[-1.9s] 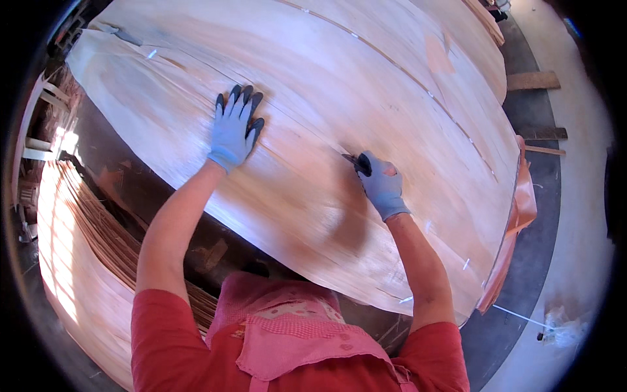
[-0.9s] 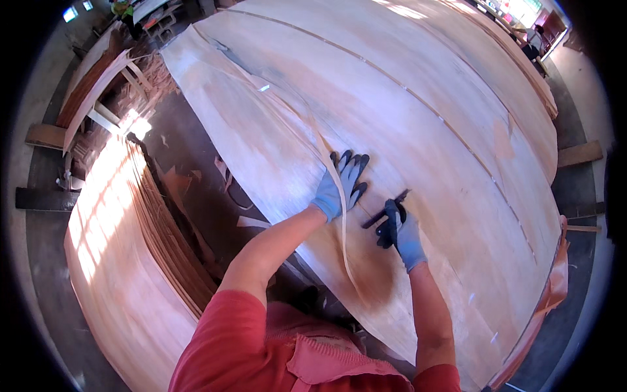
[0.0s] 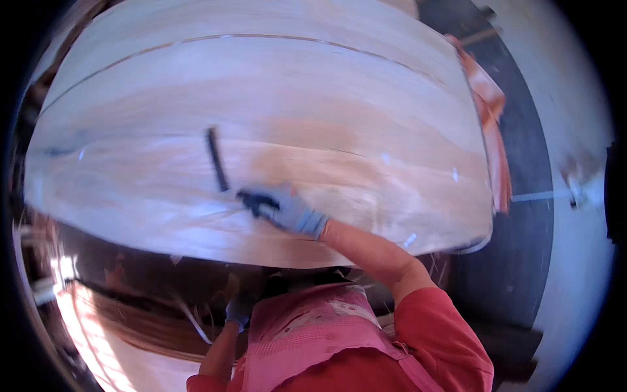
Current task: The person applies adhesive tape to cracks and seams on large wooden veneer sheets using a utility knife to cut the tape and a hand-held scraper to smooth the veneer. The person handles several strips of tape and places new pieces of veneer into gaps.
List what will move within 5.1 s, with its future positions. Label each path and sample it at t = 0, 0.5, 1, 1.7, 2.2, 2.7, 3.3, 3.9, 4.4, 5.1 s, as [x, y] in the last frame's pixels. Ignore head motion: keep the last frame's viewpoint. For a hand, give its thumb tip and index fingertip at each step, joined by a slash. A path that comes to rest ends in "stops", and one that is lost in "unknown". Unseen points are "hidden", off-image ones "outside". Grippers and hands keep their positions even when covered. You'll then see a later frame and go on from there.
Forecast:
thin pale veneer strip: [194, 321] [489, 246] [492, 238] hidden hidden hidden hidden hidden hidden hidden
long white tape from supply roll: [539, 196] [539, 196] [539, 196] [539, 196] [556, 216] [564, 232] [555, 221] stops
short white perforated tape strip: hidden hidden hidden hidden hidden hidden [475, 219] [479, 250] [479, 248] [494, 234]
left hand: [253, 296]/[255, 291] [359, 302]/[361, 294] [452, 251]/[460, 238] [492, 240]/[493, 226] [514, 236]/[517, 220] [490, 254]/[490, 249] [465, 245]/[462, 250] [459, 274]/[457, 273] [460, 257]/[456, 253] [489, 235]/[487, 238]
right hand: [255, 206]/[244, 193] [402, 298]/[404, 286] [463, 257]/[459, 256] [539, 220]/[540, 216] [526, 230]/[524, 229] [540, 242]/[534, 241] [520, 267]/[519, 246] [495, 235]/[490, 234] [489, 245]/[485, 240] [499, 239]/[501, 233]

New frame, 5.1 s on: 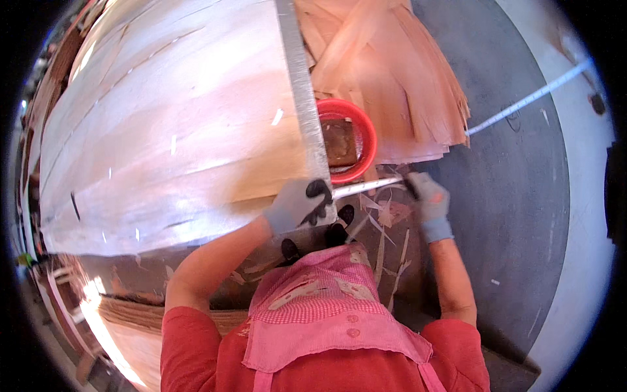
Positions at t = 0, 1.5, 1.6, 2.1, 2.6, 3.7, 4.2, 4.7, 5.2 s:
short white perforated tape strip: [367, 186] [295, 176] [267, 192] [182, 320] [182, 360] [93, 233] [83, 235] [79, 249] [65, 241]
left hand: [325, 196]/[326, 202] [258, 199]/[256, 200] [214, 225]/[212, 225] [219, 315]/[217, 310] [175, 354]/[169, 347] [92, 195]/[95, 195] [73, 202]/[76, 202] [70, 230]/[73, 227] [60, 217]/[64, 217]
right hand: [409, 192]/[407, 178] [347, 167]/[347, 144] [350, 165]/[349, 143] [289, 185]/[269, 157] [202, 338]/[209, 337] [100, 182]/[95, 186] [76, 199]/[66, 194] [81, 193]/[79, 193] [64, 208]/[57, 202]

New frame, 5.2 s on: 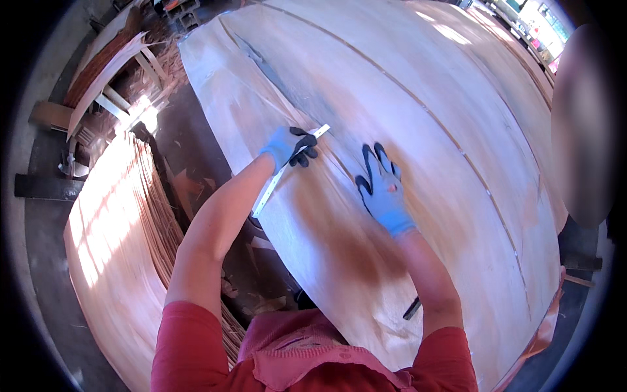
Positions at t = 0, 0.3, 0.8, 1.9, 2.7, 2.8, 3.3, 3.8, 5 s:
black utility knife: [413, 307] [413, 307] hidden [431, 252] [204, 59] [212, 51] [221, 44] [223, 18] [233, 7]
large veneer sheet with cracked edge: [313, 211] [303, 189] [293, 177] [242, 101] [242, 101] [242, 101] [242, 101] [237, 94] [237, 88]
short white perforated tape strip: [276, 178] [278, 178] [271, 172] [272, 127] hidden hidden hidden [138, 76] [138, 76]
left hand: [316, 138]/[315, 144] [326, 135]/[322, 145] [317, 148]/[315, 154] [271, 142]/[277, 147] [146, 219]/[157, 213] [145, 210]/[158, 204] [198, 51]/[205, 38] [216, 45]/[223, 31] [218, 40]/[224, 26]
right hand: [362, 178]/[368, 146] [333, 152]/[336, 124] [338, 157]/[333, 139] [438, 266]/[443, 256] [214, 75]/[215, 70] [217, 65]/[219, 61] [224, 59]/[225, 62] [232, 35]/[235, 37] [247, 16]/[251, 20]

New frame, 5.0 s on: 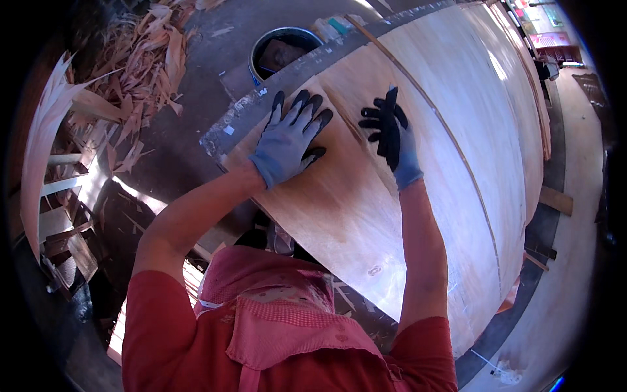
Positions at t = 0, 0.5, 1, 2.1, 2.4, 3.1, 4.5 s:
black utility knife: [391, 108] [389, 96] [346, 123] [413, 137] [381, 175] [368, 134] [381, 184]
large veneer sheet with cracked edge: [348, 216] [354, 227] stops
left hand: [320, 148]/[329, 111] [320, 143]/[328, 108] [320, 143]/[317, 107] [307, 135]/[305, 99] [303, 135]/[309, 101] [312, 139]/[306, 101] [316, 139]/[318, 106]
right hand: [385, 106]/[376, 102] [387, 103]/[378, 90] [358, 144]/[354, 124] [412, 159]/[408, 137] [379, 197]/[387, 176] [376, 161]/[381, 128] [398, 207]/[383, 186]

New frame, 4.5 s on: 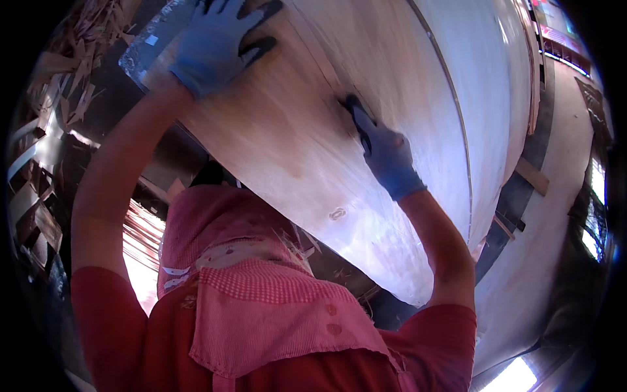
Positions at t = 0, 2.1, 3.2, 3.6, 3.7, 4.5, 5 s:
black utility knife: [352, 108] [415, 241] [416, 238] [374, 183] [372, 192] [353, 162] [352, 76]
long tan veneer strip: hidden [324, 147] [324, 147] [322, 110] [324, 117] [430, 256] [430, 256]
right hand: [372, 139]/[355, 110] [418, 251]/[414, 242] [404, 243]/[422, 232] [368, 191]/[381, 183] [369, 197]/[380, 191] [357, 157]/[347, 154] [303, 41]/[309, 18]

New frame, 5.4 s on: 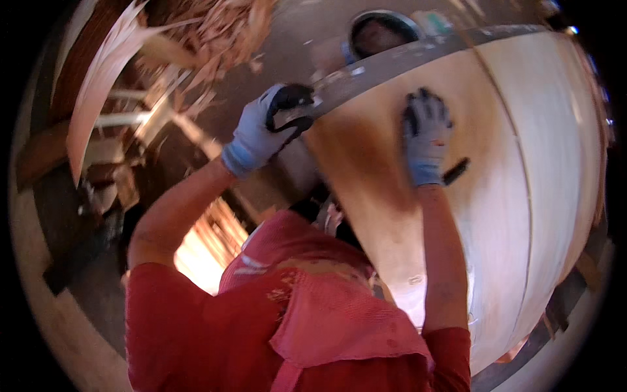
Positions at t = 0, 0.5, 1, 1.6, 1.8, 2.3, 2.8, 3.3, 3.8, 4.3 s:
short white perforated tape strip: [251, 265] [253, 260] [244, 251] [232, 224] [276, 155] [356, 115] [352, 111] [333, 100] [331, 176] [427, 217]
left hand: [304, 133]/[309, 102] [247, 263]/[259, 245] [238, 248]/[242, 239] [225, 216]/[225, 216] [291, 146]/[300, 150] [390, 90]/[395, 91] [384, 97]/[382, 96] [342, 80]/[334, 80] [292, 158]/[297, 155] [430, 203]/[424, 206]
right hand: [408, 117]/[408, 100] [417, 113]/[418, 94] [412, 116]/[415, 96] [408, 117]/[411, 99] [405, 111]/[414, 92] [402, 117]/[423, 85] [402, 116]/[403, 89] [397, 114]/[392, 92] [410, 183]/[431, 160] [424, 222]/[444, 208]

